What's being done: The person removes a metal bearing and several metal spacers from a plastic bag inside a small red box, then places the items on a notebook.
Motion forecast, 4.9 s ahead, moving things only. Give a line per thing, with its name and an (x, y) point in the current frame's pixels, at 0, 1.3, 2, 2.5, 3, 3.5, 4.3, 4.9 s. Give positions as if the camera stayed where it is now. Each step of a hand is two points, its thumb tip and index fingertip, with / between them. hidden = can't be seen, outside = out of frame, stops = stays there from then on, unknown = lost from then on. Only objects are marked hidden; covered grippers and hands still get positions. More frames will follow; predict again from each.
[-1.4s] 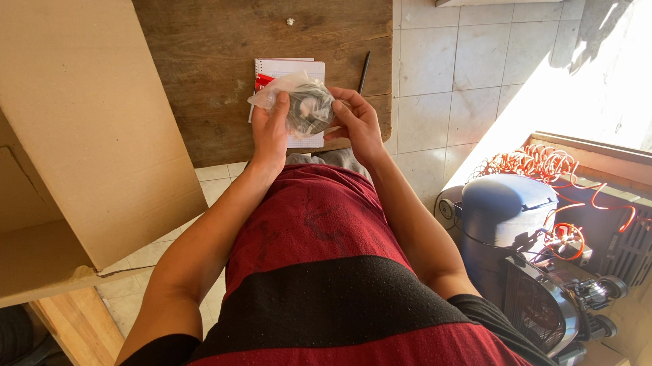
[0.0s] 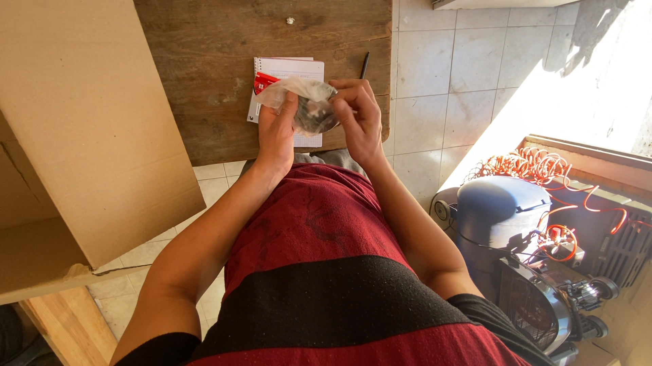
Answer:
left hand: (295, 95)/(298, 89) (290, 87)/(296, 87) (297, 84)/(295, 80) (298, 76)/(288, 79) (306, 91)/(297, 78) (303, 99)/(303, 98) (299, 103)/(308, 102) (303, 107)/(306, 100)
right hand: (333, 102)/(332, 98) (332, 101)/(328, 111) (315, 115)/(322, 107) (310, 123)/(316, 93) (310, 132)/(314, 106) (306, 125)/(315, 103) (334, 98)/(344, 75) (315, 107)/(315, 111)

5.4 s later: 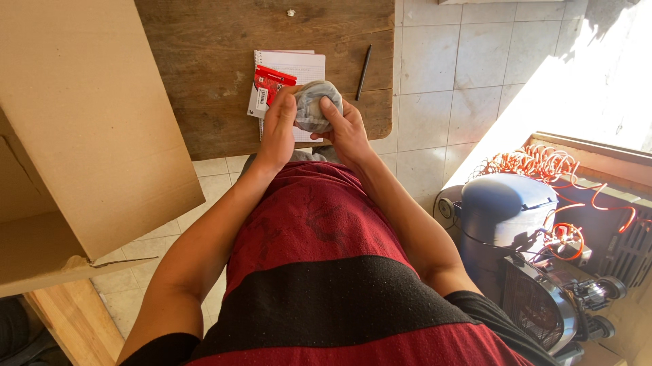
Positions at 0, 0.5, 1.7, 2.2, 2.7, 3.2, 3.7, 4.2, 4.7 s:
round metal part in clear plastic bag: (317, 106) (310, 108) (309, 123) (317, 119) (342, 94) (308, 102) (313, 96) (315, 89) (307, 105)
small red and white box: (270, 94) (270, 94) (270, 94) (277, 94) (296, 106) (278, 125) (290, 124) (287, 115) (275, 113)
left hand: (292, 96)/(309, 94) (287, 93)/(298, 91) (301, 115)/(301, 106) (275, 110)/(257, 85) (284, 121)/(285, 103) (284, 123)/(286, 112) (289, 125)/(292, 118) (292, 122)/(294, 120) (292, 122)/(285, 111)
right hand: (320, 98)/(314, 107) (322, 96)/(307, 102) (315, 128)/(313, 124) (322, 122)/(320, 121) (347, 98)/(342, 94) (317, 102)/(312, 95) (323, 97)/(318, 91) (322, 92)/(320, 85) (313, 110)/(316, 98)

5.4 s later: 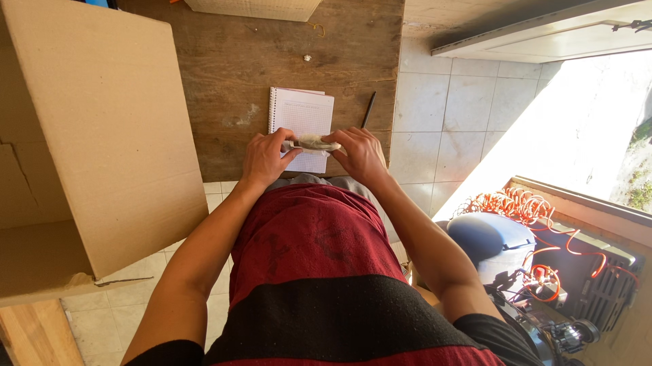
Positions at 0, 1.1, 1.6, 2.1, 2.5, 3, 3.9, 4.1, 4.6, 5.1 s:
small red and white box: (302, 147) (303, 151) (304, 155) (308, 158) (311, 156) (313, 156) (314, 154) (314, 153) (310, 151) (311, 139)
left hand: (299, 152)/(292, 139) (300, 156)/(298, 144) (301, 160)/(298, 147) (302, 168)/(307, 143) (297, 163)/(300, 148) (301, 159)/(298, 154) (307, 154)/(303, 153) (306, 153)/(303, 151) (311, 157)/(311, 146) (295, 131)/(295, 128)
right hand: (329, 150)/(327, 142) (318, 155)/(314, 146) (314, 170)/(309, 156) (322, 169)/(318, 152) (327, 163)/(329, 152) (325, 160)/(329, 154) (323, 158)/(327, 155) (323, 155)/(326, 152) (319, 150)/(325, 147) (318, 151)/(319, 138)

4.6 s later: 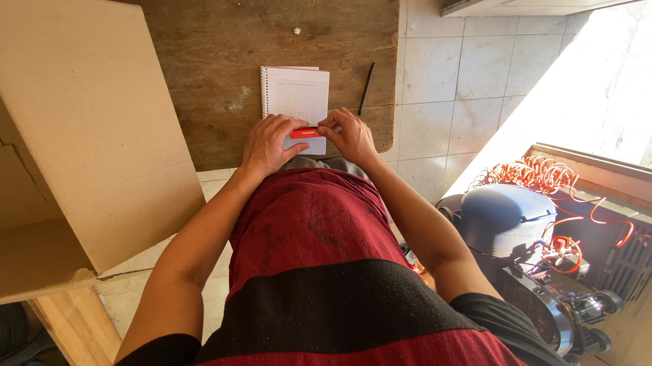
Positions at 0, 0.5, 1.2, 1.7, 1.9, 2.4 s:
small red and white box: (306, 132) (307, 119) (287, 126) (301, 134) (294, 131) (250, 118)
black pen: (366, 88) (366, 88) (366, 88) (362, 88) (357, 87) (349, 102)
left hand: (307, 139)/(306, 127) (290, 111)/(290, 108) (271, 129)/(270, 122) (285, 133)/(284, 126) (277, 130)/(275, 123) (236, 127)/(230, 121)
right hand: (316, 131)/(322, 127) (315, 132)/(315, 117) (326, 125)/(332, 123) (355, 109)/(364, 113) (358, 115)/(364, 116) (352, 122)/(356, 113)

